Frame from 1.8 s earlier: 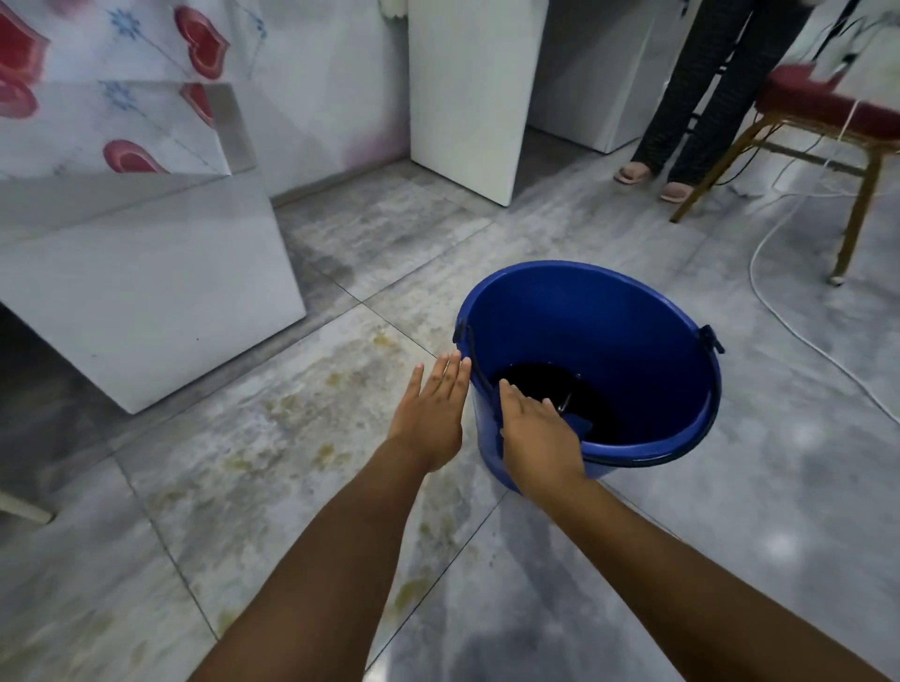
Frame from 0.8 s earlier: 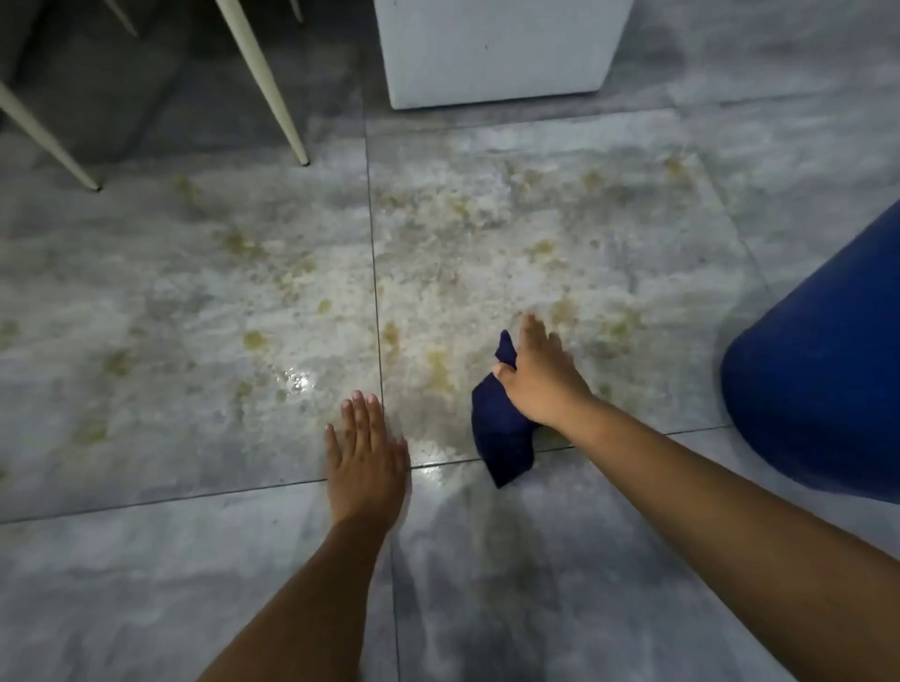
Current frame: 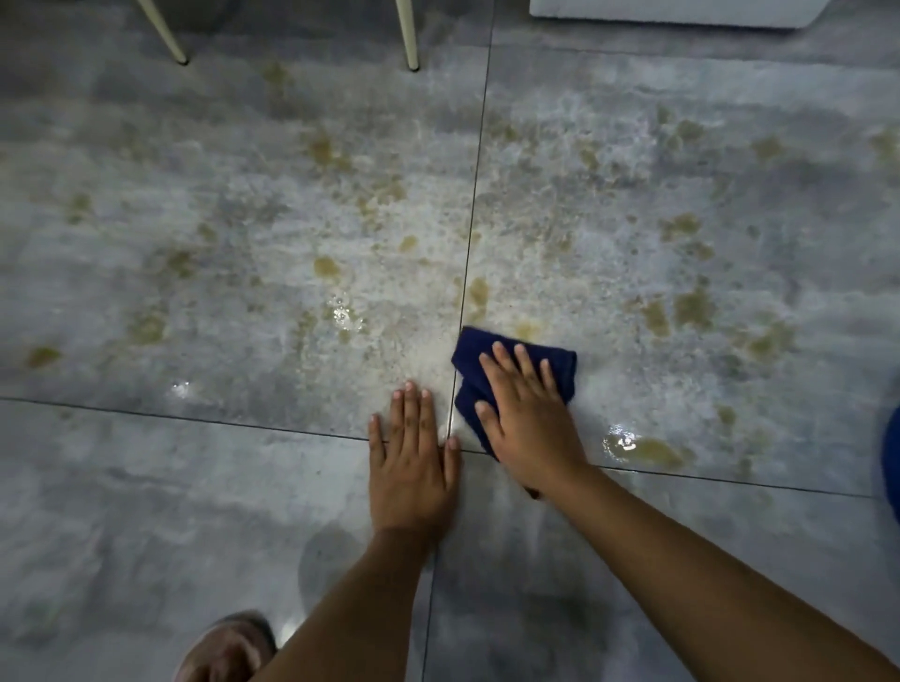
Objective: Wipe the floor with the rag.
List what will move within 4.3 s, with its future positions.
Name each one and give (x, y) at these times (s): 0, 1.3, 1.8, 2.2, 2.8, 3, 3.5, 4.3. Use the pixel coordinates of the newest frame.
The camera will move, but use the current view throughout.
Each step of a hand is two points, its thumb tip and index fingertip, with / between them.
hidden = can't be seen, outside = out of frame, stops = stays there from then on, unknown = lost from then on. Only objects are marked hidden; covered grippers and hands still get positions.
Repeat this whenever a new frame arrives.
dark blue rag: (512, 389) (481, 307) (548, 382) (629, 426) (732, 498) (736, 431) (807, 458) (700, 340)
left hand: (449, 437)/(421, 395) (440, 399)/(412, 352) (442, 398)/(412, 351) (529, 385)/(508, 331) (581, 330)/(562, 281) (582, 330)/(564, 280) (579, 330)/(557, 279) (581, 326)/(557, 279)
right hand: (481, 401)/(484, 356) (453, 314)/(450, 280) (518, 384)/(524, 344) (598, 416)/(612, 378) (711, 470)/(746, 457) (708, 405)/(737, 381) (788, 428)/(835, 417) (670, 327)/(685, 294)

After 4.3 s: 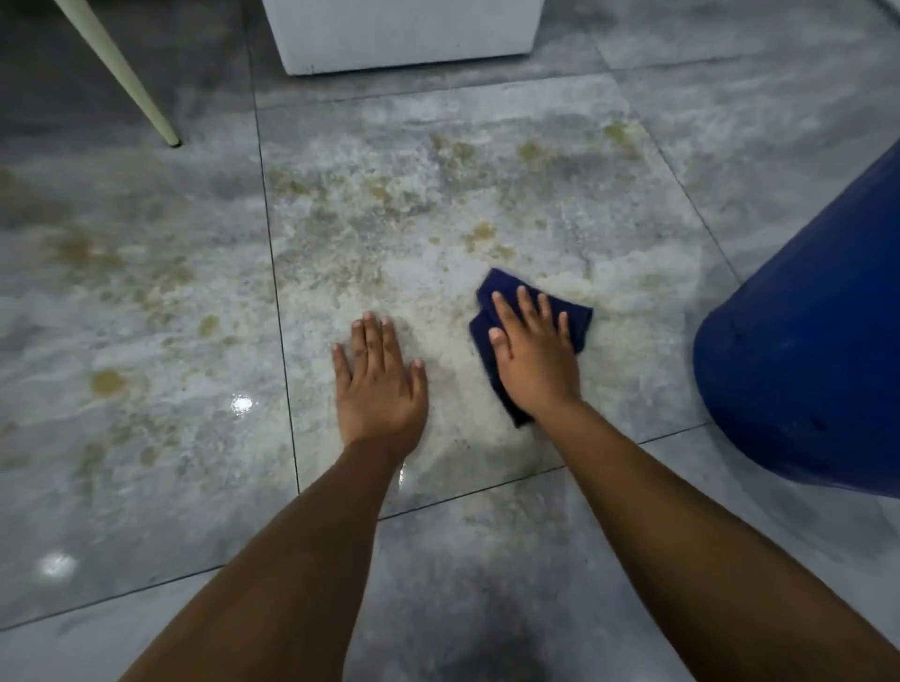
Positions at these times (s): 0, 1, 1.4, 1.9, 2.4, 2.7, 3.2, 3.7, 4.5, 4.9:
dark blue rag: (527, 335) (563, 369) (624, 369) (552, 379) (596, 327) (624, 282) (583, 239) (592, 168) (627, 156) (637, 170)
left hand: (412, 358)/(377, 318) (413, 355)/(379, 317) (442, 327)/(409, 286) (442, 325)/(407, 286) (443, 338)/(409, 298) (460, 324)/(427, 286) (507, 274)/(464, 246) (507, 283)/(464, 254) stops
right hand: (498, 331)/(502, 296) (535, 350)/(560, 321) (608, 348)/(637, 325) (528, 360)/(557, 333) (564, 315)/(589, 287) (603, 260)/(631, 243) (554, 235)/(562, 206) (571, 156)/(580, 138) (612, 136)/(632, 126) (623, 150)/(643, 140)

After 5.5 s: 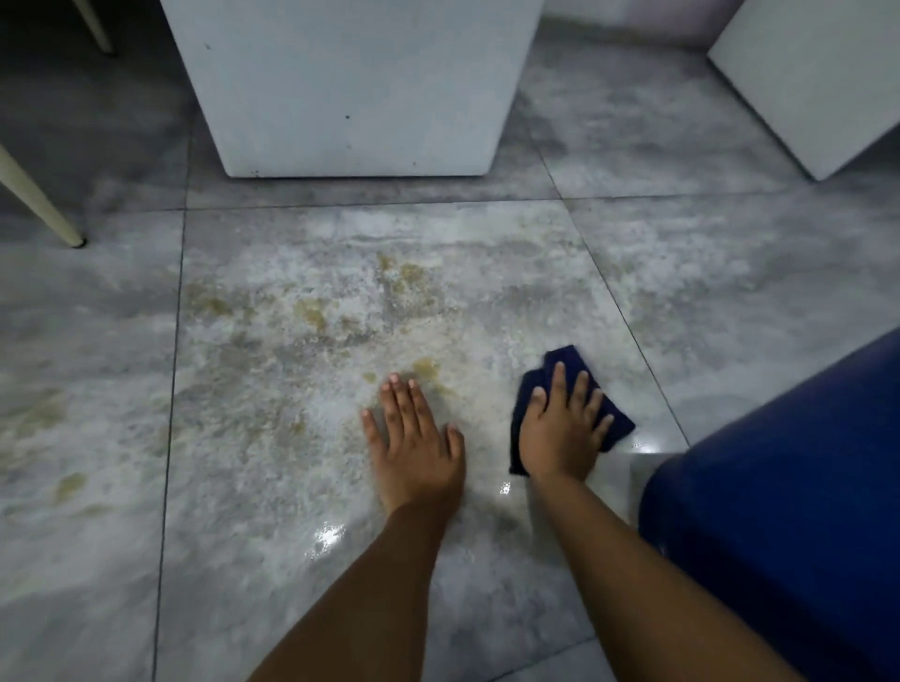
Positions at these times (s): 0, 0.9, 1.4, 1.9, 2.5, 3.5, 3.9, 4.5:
dark blue rag: (565, 409) (488, 412) (447, 432) (345, 437) (329, 471) (274, 561) (385, 490) (423, 411)
left hand: (445, 426)/(403, 386) (389, 497)/(349, 438) (290, 545)/(237, 492) (228, 553)/(191, 493) (239, 550)/(186, 492) (194, 648)/(149, 585) (244, 570)/(201, 504) (295, 454)/(246, 406)
right hand: (543, 391)/(566, 367) (459, 413)/(467, 373) (418, 434)/(422, 392) (318, 449)/(299, 410) (299, 484)/(279, 444) (242, 597)/(215, 547) (364, 509)/(354, 465) (393, 412)/(398, 380)

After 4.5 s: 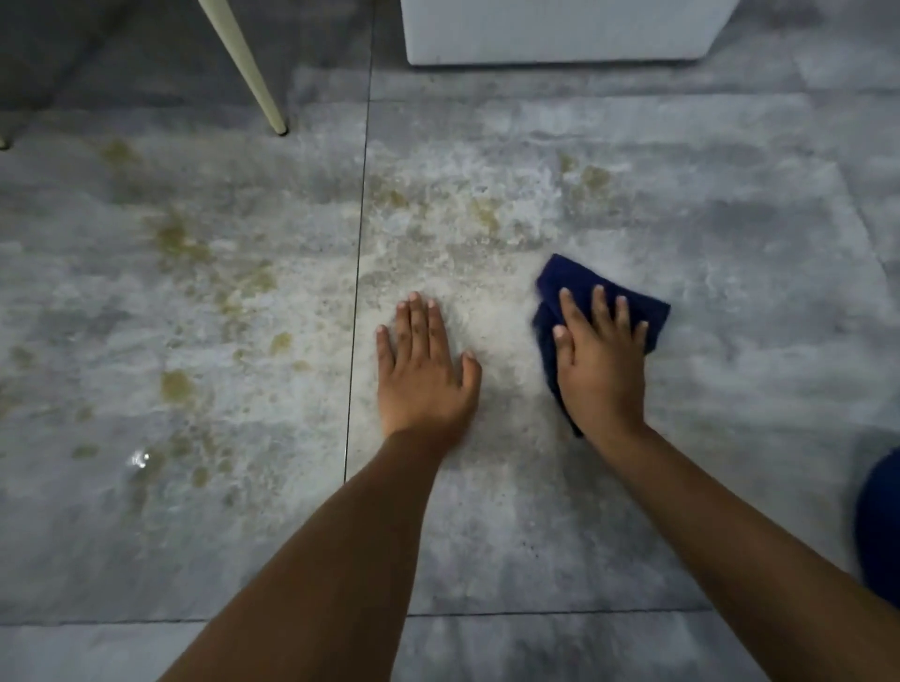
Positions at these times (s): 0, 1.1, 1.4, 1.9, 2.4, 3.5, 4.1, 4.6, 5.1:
dark blue rag: (595, 329) (636, 246) (597, 324) (596, 329) (604, 264) (620, 163) (603, 227) (509, 274) (465, 225)
left hand: (463, 348)/(422, 295) (480, 348)/(424, 293) (478, 348)/(424, 294) (470, 348)/(421, 303) (483, 356)/(430, 307) (491, 299)/(446, 252) (491, 294)/(442, 246) (406, 316)/(354, 281) (408, 316)/(353, 279)
right hand: (562, 324)/(569, 292) (603, 239)/(619, 209) (563, 330)/(573, 292) (563, 331)/(580, 284) (573, 277)/(579, 229) (584, 162)/(606, 132) (564, 234)/(584, 199) (487, 290)/(474, 248) (444, 239)/(429, 202)

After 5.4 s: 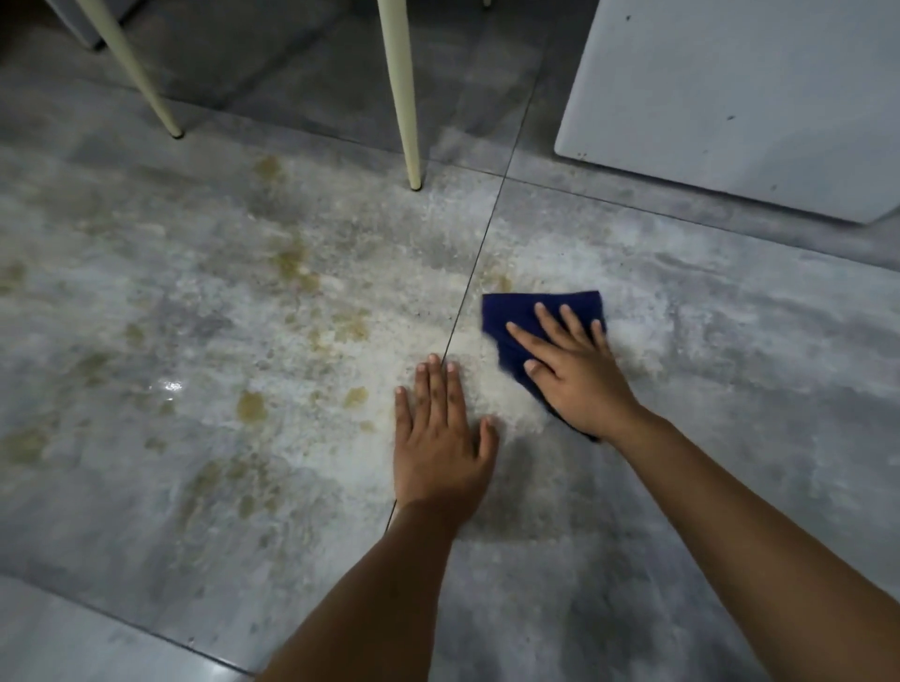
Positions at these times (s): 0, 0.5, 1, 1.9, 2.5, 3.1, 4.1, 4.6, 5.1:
dark blue rag: (546, 347) (585, 327) (559, 290) (707, 479) (674, 595) (585, 548) (501, 475) (427, 461) (269, 520)
left hand: (487, 415)/(445, 361) (491, 415)/(444, 362) (489, 415)/(443, 363) (488, 417)/(443, 363) (458, 548)/(437, 477) (453, 550)/(438, 479) (382, 455)/(365, 390) (129, 556)/(88, 515) (76, 542)/(22, 513)
right hand: (527, 352)/(513, 313) (546, 330)/(564, 292) (528, 296)/(538, 259) (667, 457)/(718, 442) (631, 572)/(682, 546) (537, 546)/(569, 502) (458, 483)/(481, 437) (385, 478)/(412, 430) (227, 556)/(254, 498)

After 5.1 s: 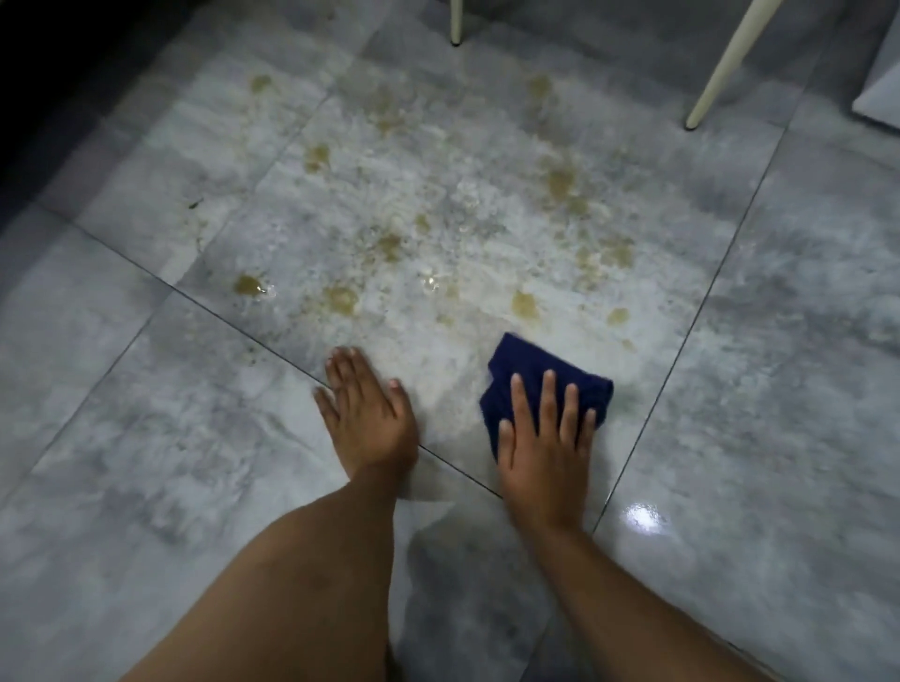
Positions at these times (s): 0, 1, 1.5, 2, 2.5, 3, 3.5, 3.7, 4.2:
dark blue rag: (541, 401) (649, 295) (651, 276) (641, 227) (609, 219) (569, 178) (591, 171) (622, 200) (633, 207)
left hand: (388, 381)/(346, 350) (518, 326)/(485, 284) (528, 331)/(496, 290) (531, 319)/(497, 279) (549, 280)/(512, 243) stops
right hand: (508, 420)/(522, 381) (631, 315)/(629, 269) (615, 287)/(638, 249) (605, 245)/(624, 207) (587, 226)/(588, 196) (553, 196)/(549, 164) (568, 183)/(571, 152) (595, 213)/(605, 181) (605, 221)/(614, 186)

